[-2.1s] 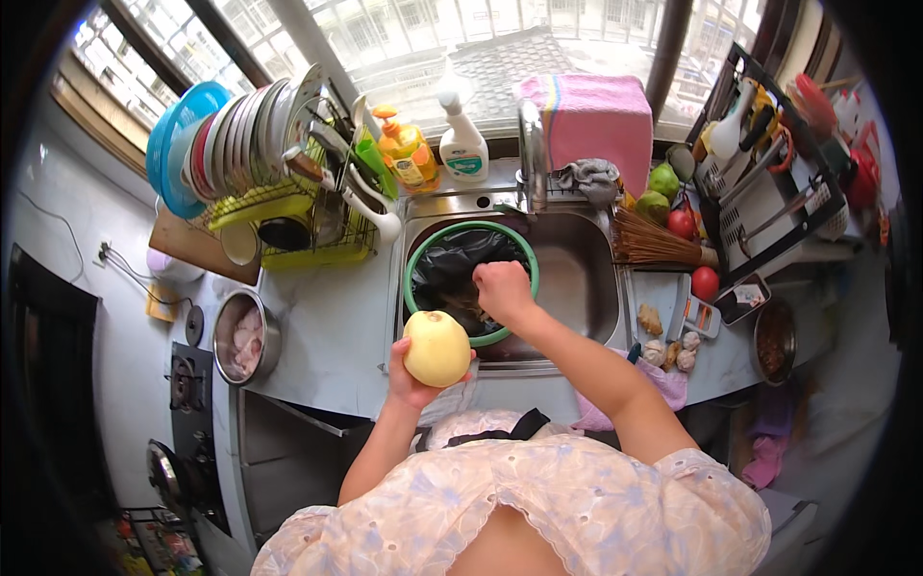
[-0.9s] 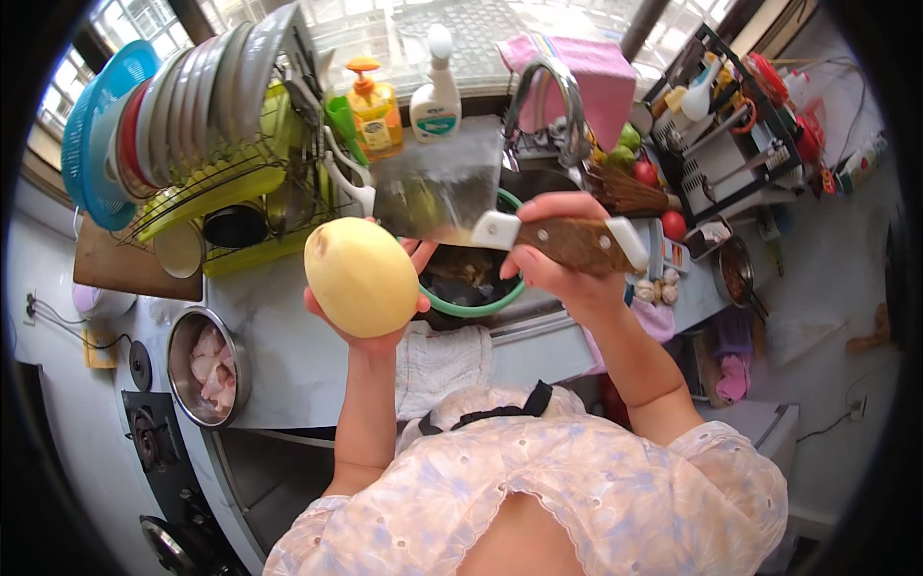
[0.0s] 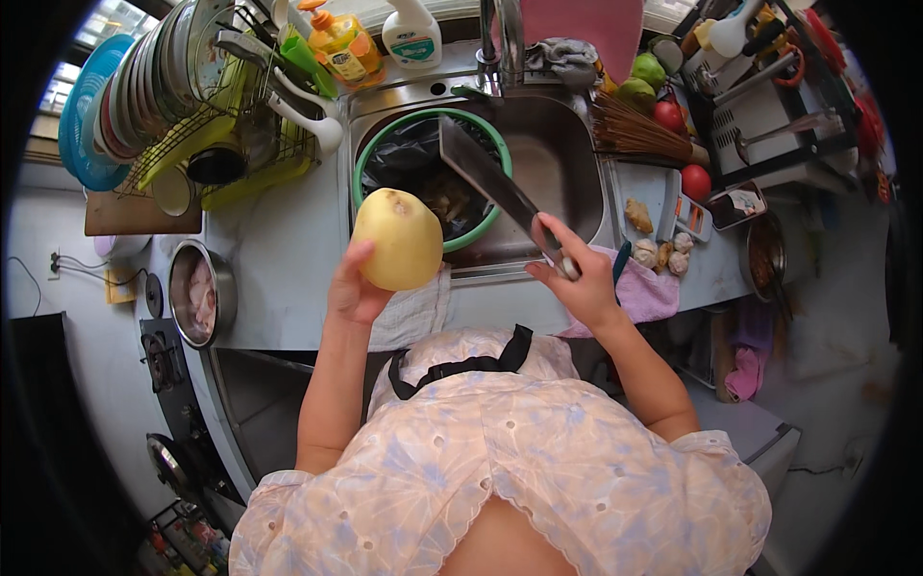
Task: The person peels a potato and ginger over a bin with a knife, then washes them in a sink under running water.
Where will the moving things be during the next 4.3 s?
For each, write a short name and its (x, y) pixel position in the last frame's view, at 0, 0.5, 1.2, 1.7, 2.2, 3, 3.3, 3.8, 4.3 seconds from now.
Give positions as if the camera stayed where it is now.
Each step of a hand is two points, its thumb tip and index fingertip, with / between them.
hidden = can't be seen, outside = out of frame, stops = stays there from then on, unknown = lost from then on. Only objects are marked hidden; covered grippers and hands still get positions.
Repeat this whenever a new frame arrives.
peeled potato: (398, 239) (411, 221) (397, 247) (394, 225) (380, 220) (419, 219) (420, 208) (420, 252) (408, 254)
cleaver with wooden handle: (493, 184) (417, 292) (462, 165) (413, 289) (414, 271) (453, 224) (443, 251) (451, 221) (453, 219)
left hand: (368, 241)/(401, 210) (369, 268)/(394, 240) (383, 276)/(398, 220) (369, 253)/(392, 232) (373, 234)/(390, 218) (445, 223)/(439, 197) (410, 228)/(428, 210) (418, 241)/(402, 206) (404, 254)/(402, 216)
right hand: (533, 265)/(540, 219) (500, 257)/(471, 230) (519, 212)/(506, 194) (495, 253)/(466, 230) (484, 231)/(463, 211) (514, 212)/(491, 193) (513, 234)/(492, 209) (514, 217)/(499, 199) (522, 223)/(504, 204)

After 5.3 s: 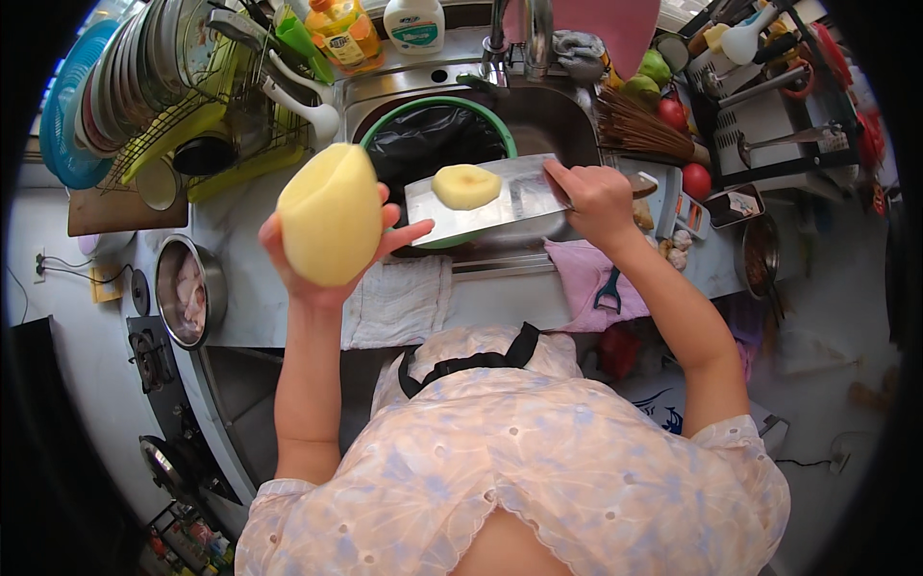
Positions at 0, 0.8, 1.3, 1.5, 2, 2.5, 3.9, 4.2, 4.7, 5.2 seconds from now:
peeled potato: (330, 215) (419, 156) (448, 195) (454, 190) (416, 163) (354, 169) (529, 274) (572, 216) (551, 202) (546, 204)
cleaver with wooden handle: (498, 197) (512, 210) (527, 215) (524, 208) (470, 214) (531, 195) (615, 269) (664, 320) (661, 379) (644, 373)
potato end slice: (466, 186) (472, 205) (483, 217) (479, 210) (488, 135) (440, 194) hidden hidden hidden hidden
left hand: (259, 214)/(357, 161) (373, 128)/(404, 123) (396, 165)/(420, 162) (403, 161)/(421, 158) (368, 146)/(392, 142) (303, 159)/(328, 148) (466, 243)/(474, 226) (541, 190)/(533, 186) (524, 193)/(516, 185) (478, 168)/(471, 143)
right hand: (565, 186)/(554, 170) (563, 204)/(552, 186) (569, 207)/(561, 190) (557, 200)/(560, 196) (514, 197)/(516, 193) (575, 247)/(582, 248) (584, 317)/(585, 307) (640, 370)/(637, 362) (641, 414)/(640, 409) (623, 401)/(619, 400)

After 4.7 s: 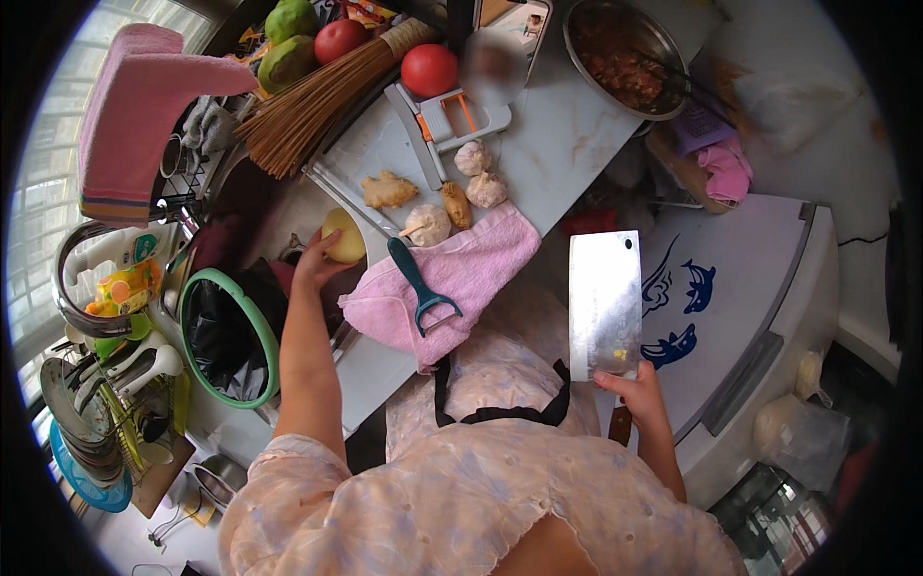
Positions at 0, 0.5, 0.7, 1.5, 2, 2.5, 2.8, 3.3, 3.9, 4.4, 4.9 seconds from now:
cleaver with wooden handle: (606, 311) (588, 308) (575, 337) (571, 365) (571, 373) (511, 365) (445, 339) (519, 313) (373, 337) (470, 337) (478, 345)
knobby branched ginger piece: (388, 190) (388, 190) (388, 190) (388, 190) (388, 190) (388, 190) (388, 190) (401, 171) (276, 276) (321, 223) (370, 173)
small oblong ginger piece: (456, 204) (456, 204) (456, 204) (456, 204) (456, 204) (456, 204) (456, 204) (456, 204) (456, 204) (456, 204) (437, 186)
left hand: (336, 232)/(334, 222) (301, 238)/(277, 225) (294, 229)/(277, 216) (307, 232)/(302, 228) (301, 232)/(295, 226) (242, 352)/(228, 336) (312, 263)/(302, 235) (397, 186)/(400, 164) (269, 283)/(274, 255) (407, 166)/(385, 151) (442, 195)/(432, 190)
right hand: (597, 376)/(598, 364) (573, 364)/(575, 358) (559, 385)/(562, 385) (551, 411)/(553, 409) (549, 415)/(550, 416) (504, 419)/(509, 419) (516, 381)/(509, 362) (579, 357)/(578, 338) (463, 367)/(463, 351) (536, 378)/(539, 368) (545, 379)/(546, 368)

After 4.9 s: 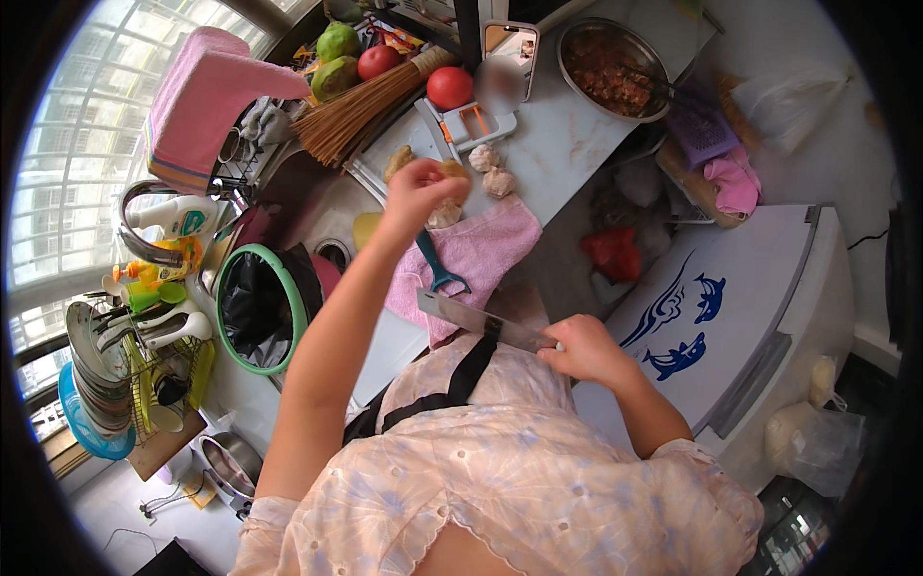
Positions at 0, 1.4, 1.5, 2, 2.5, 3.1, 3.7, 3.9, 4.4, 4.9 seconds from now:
cleaver with wooden handle: (485, 321) (271, 377) (270, 363) (251, 320) (271, 399) (263, 291) (195, 292) (200, 316) (207, 412) (197, 409)
small oblong ginger piece: (454, 176) (253, 357) (241, 357) (245, 372) (242, 350) (245, 359) (260, 352) (256, 382) (255, 424) hidden
left hand: (458, 184)/(451, 182) (256, 376)/(263, 357) (254, 379)/(258, 361) (248, 380)/(247, 353) (249, 388)/(254, 354) (256, 365)/(249, 342) (279, 348)/(263, 331) (269, 368)/(255, 365) (262, 409)/(254, 407) (250, 354)/(252, 353)
right hand: (545, 355)/(547, 348) (293, 341)/(266, 345) (293, 327)/(269, 331) (298, 331)/(289, 323) (285, 346)/(253, 347) (303, 271)/(291, 271) (245, 317)/(245, 300) (255, 328)/(255, 320) (255, 422)/(253, 415) (252, 425)/(249, 417)

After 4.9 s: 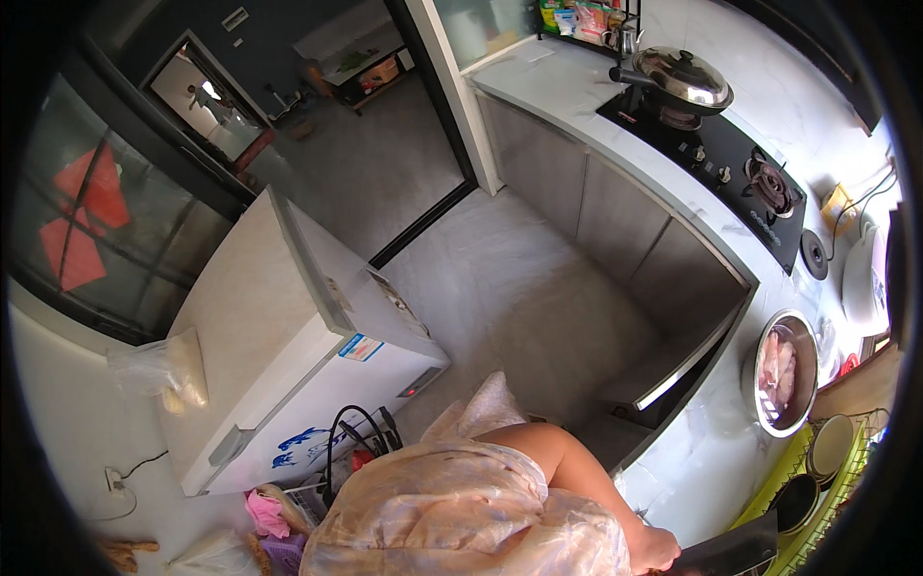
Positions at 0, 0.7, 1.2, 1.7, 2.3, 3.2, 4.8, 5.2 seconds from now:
cleaver with wooden handle: (728, 552) (735, 558) outside outside outside outside outside outside
left hand: (643, 575)/(650, 565) (652, 566)/(660, 560) outside outside outside outside outside outside
right hand: (685, 514)/(686, 519) (686, 529)/(687, 534) outside outside outside outside outside outside

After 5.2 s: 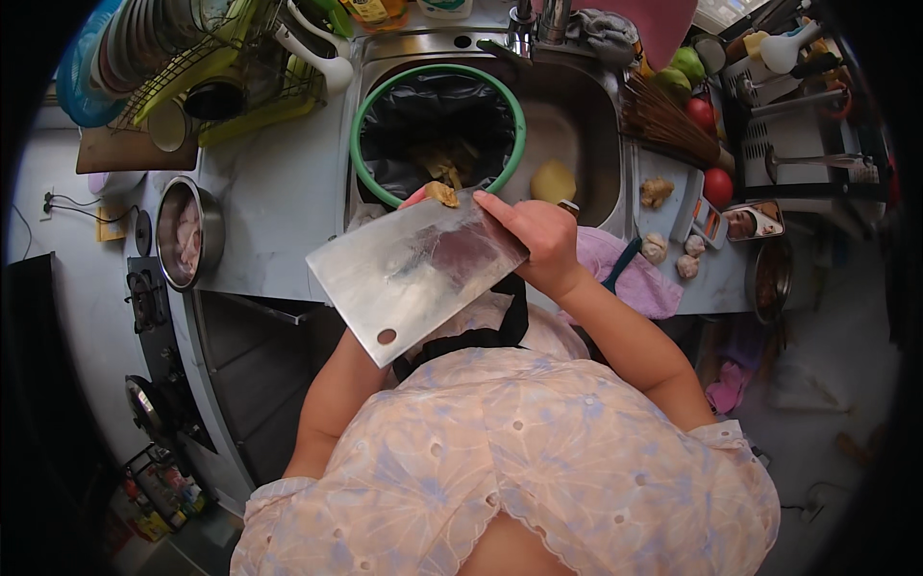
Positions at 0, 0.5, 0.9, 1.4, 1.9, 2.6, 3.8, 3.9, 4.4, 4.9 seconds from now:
cleaver with wooden handle: (421, 271) (480, 150) (425, 263) (456, 115) (390, 98) (394, 189) (496, 117) (464, 140) (415, 217) (482, 146)
small oblong ginger piece: (441, 194) (440, 195) (442, 181) (452, 211) (440, 225) hidden (433, 165) (435, 169) (441, 160) (459, 175)
left hand: (397, 217)/(423, 193) (419, 198)/(426, 172) (403, 190)/(426, 170) (438, 209)/(444, 193) (425, 229)/(437, 202) (386, 209)/(400, 185) (425, 174)/(436, 148) (420, 176)/(435, 153) (385, 191)/(415, 176) (446, 178)/(464, 158)
right hand: (492, 224)/(482, 196) (540, 185)/(536, 169) (508, 222)/(504, 194) (482, 207)/(489, 164) (453, 190)/(444, 149) (470, 181)/(458, 157) (547, 175)/(546, 163) (533, 181)/(534, 166) (498, 196)/(488, 176) (545, 178)/(540, 167)

